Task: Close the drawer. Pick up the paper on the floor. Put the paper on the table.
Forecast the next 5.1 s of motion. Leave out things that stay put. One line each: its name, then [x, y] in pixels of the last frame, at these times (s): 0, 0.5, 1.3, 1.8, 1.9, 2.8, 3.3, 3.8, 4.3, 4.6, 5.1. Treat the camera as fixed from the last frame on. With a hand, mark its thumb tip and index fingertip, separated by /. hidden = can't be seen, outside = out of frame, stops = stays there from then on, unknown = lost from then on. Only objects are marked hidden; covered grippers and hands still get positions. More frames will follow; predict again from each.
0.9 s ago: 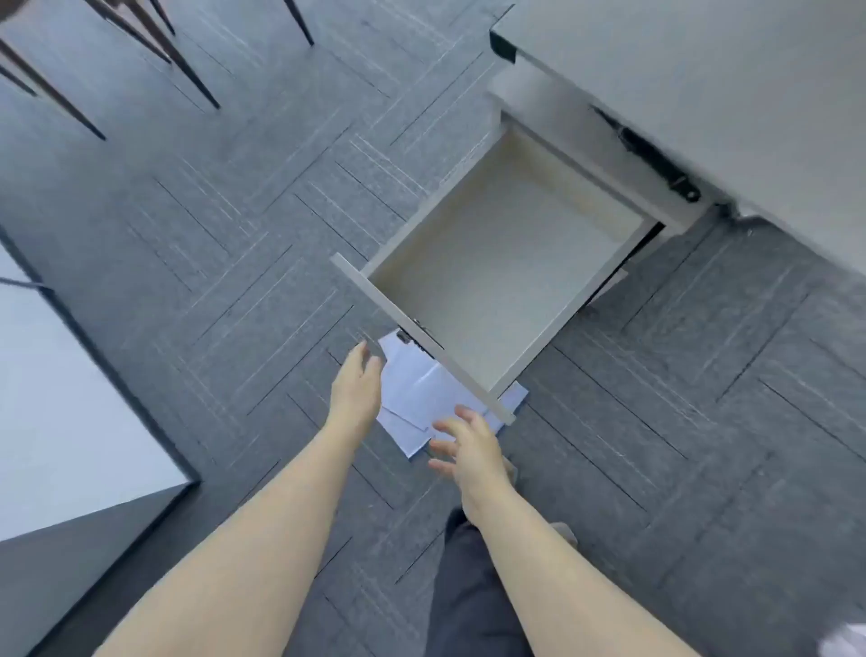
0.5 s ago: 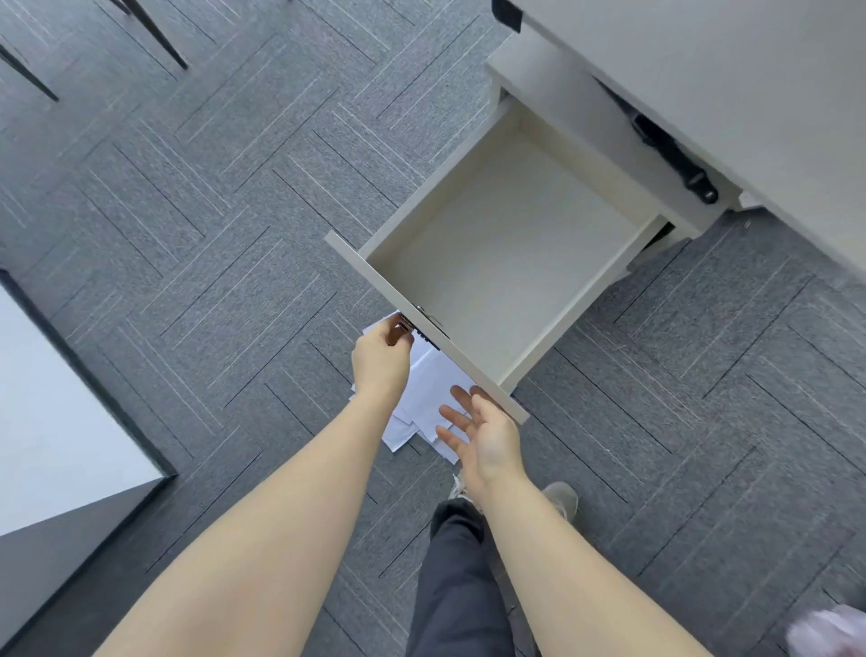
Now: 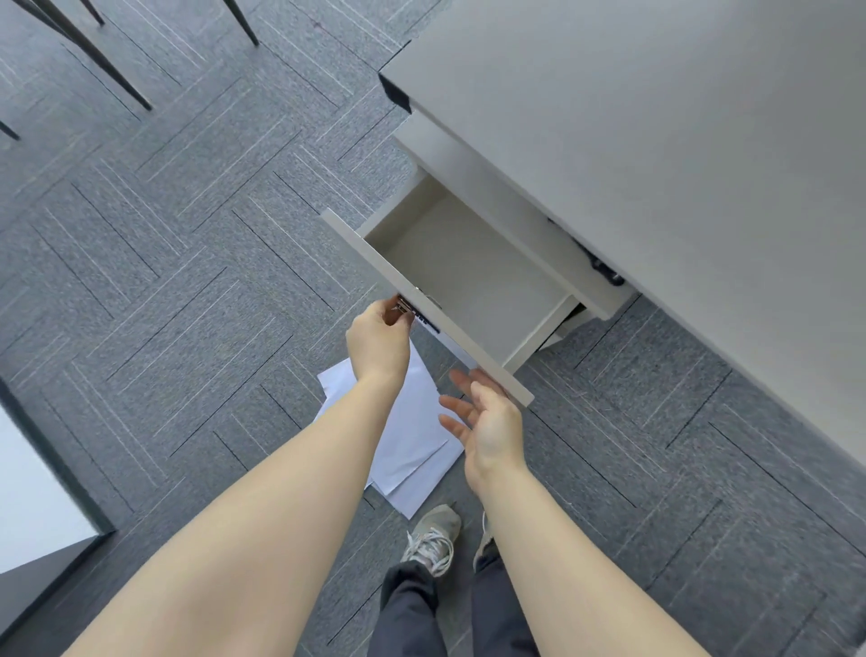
light grey drawer with lock: [449, 287] [490, 246] [490, 241] [503, 256] [503, 256] [503, 256] [503, 256] [503, 256] [503, 256] [503, 256] hidden
stack of white paper sheets: [406, 427] [406, 427] [406, 427] [406, 427] [406, 427] [381, 417] [380, 430] [376, 327] hidden outside [830, 105]
left hand: [409, 314]/[406, 299] [471, 247]/[466, 237] [472, 236]/[472, 251] [292, 402]/[294, 392] [279, 417]/[283, 413] [350, 393]/[337, 388] [347, 431]/[351, 423] [275, 394]/[259, 390] unknown
right hand: [472, 386]/[467, 368] [532, 318]/[533, 300] [530, 314]/[536, 295] [393, 421]/[411, 402] [383, 460]/[401, 444] [394, 446]/[395, 459] [381, 446]/[390, 446] [339, 418]/[345, 402] unknown

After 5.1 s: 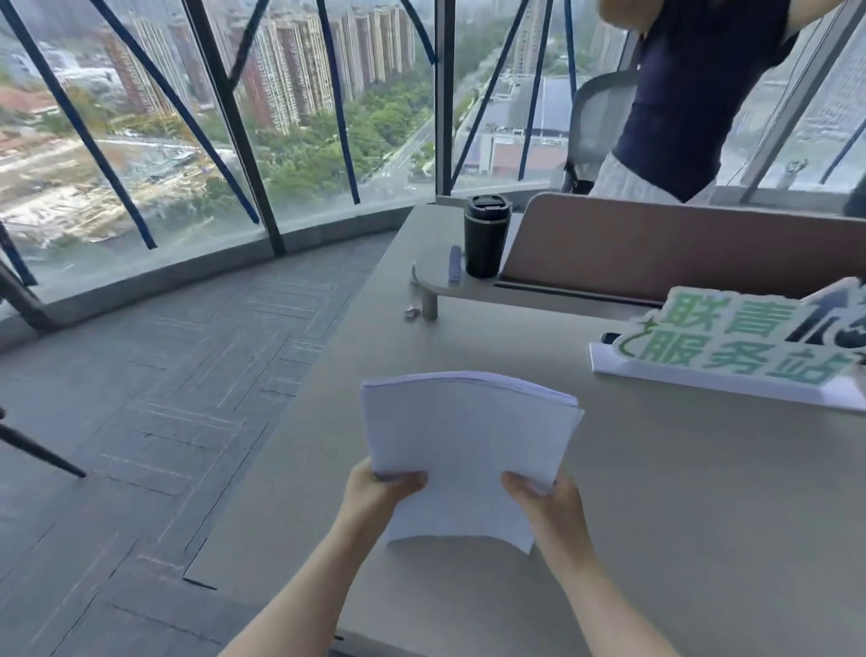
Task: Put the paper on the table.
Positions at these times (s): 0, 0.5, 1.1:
stack of white paper sheets: [467, 458] [399, 394] [386, 420]
left hand: [426, 483]/[417, 469] [340, 354]/[336, 353] [327, 374]/[321, 372]
right hand: [504, 481]/[503, 467] [412, 373]/[410, 373] [386, 380]/[401, 381]

